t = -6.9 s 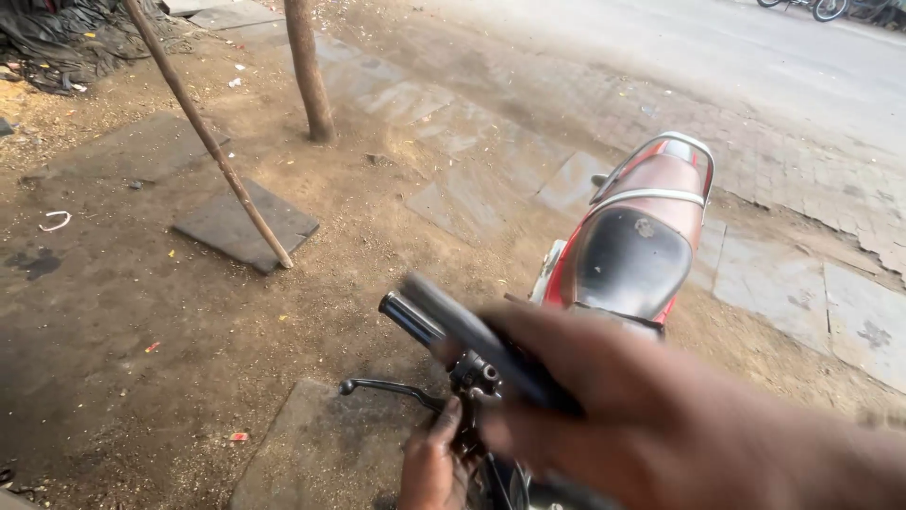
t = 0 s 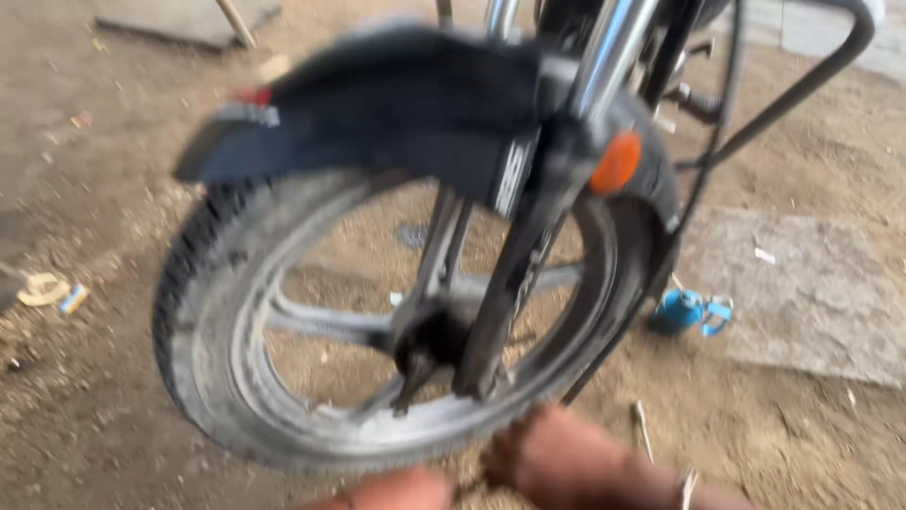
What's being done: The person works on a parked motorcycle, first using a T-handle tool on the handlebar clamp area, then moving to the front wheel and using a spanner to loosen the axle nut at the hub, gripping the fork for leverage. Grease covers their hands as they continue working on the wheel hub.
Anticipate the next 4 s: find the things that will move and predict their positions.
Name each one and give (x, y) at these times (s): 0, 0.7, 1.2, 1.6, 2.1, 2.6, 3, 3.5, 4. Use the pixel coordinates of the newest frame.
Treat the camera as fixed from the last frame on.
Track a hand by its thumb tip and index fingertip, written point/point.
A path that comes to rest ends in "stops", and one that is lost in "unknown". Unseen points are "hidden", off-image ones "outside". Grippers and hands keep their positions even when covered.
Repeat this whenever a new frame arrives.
black brake cable: (695, 198) (740, 299) (737, 310) (739, 315) (663, 286) (661, 263) (656, 249) (651, 240) (657, 242)
right hand: (497, 453)/(497, 443) (583, 378)/(579, 374) (584, 384)/(581, 375) (581, 385)/(583, 380) (522, 383)/(517, 374) (501, 388)/(498, 380) (536, 378)/(517, 364) (531, 371)/(511, 364) (446, 424)/(444, 422)

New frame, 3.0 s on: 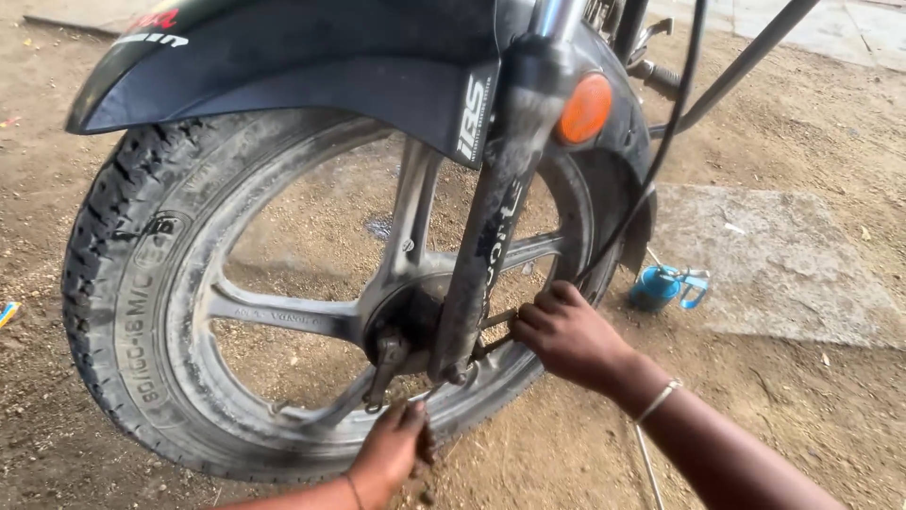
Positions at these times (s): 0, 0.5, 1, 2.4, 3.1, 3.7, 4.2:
black brake cable: (646, 190) (640, 179) (648, 179) (623, 211) (661, 203) (611, 174) (651, 198)
left hand: (423, 407)/(430, 427) (413, 403)/(424, 431) (417, 395)/(422, 395) (402, 416)/(401, 383) (430, 414)/(424, 398) (385, 408)/(375, 397) (379, 437)/(370, 424)
right hand: (532, 334)/(511, 322) (526, 328)/(505, 322) (442, 389)/(440, 390) (435, 445)/(436, 431) (521, 440)/(511, 421) (518, 479)/(504, 477) (699, 343)/(698, 339)

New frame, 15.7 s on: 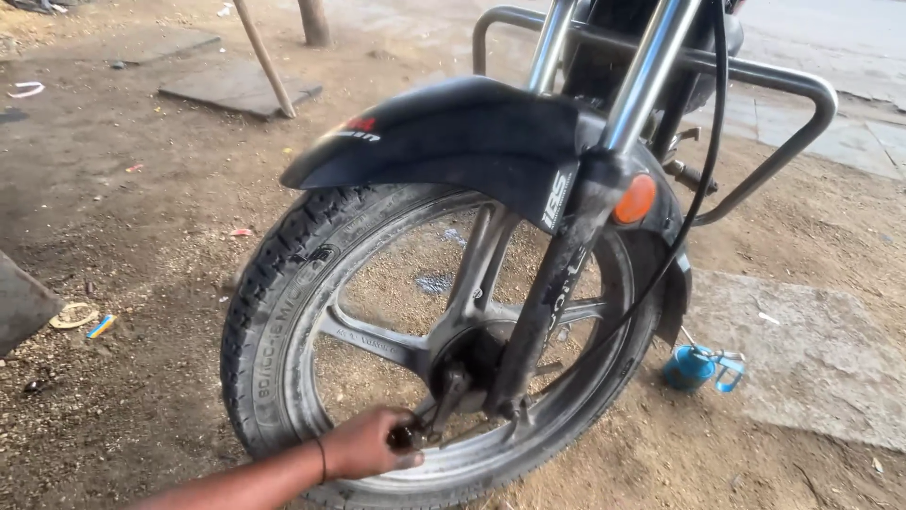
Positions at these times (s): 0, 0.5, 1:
left hand: (422, 462)/(413, 444) (424, 455)/(418, 436) (429, 463)/(433, 439)

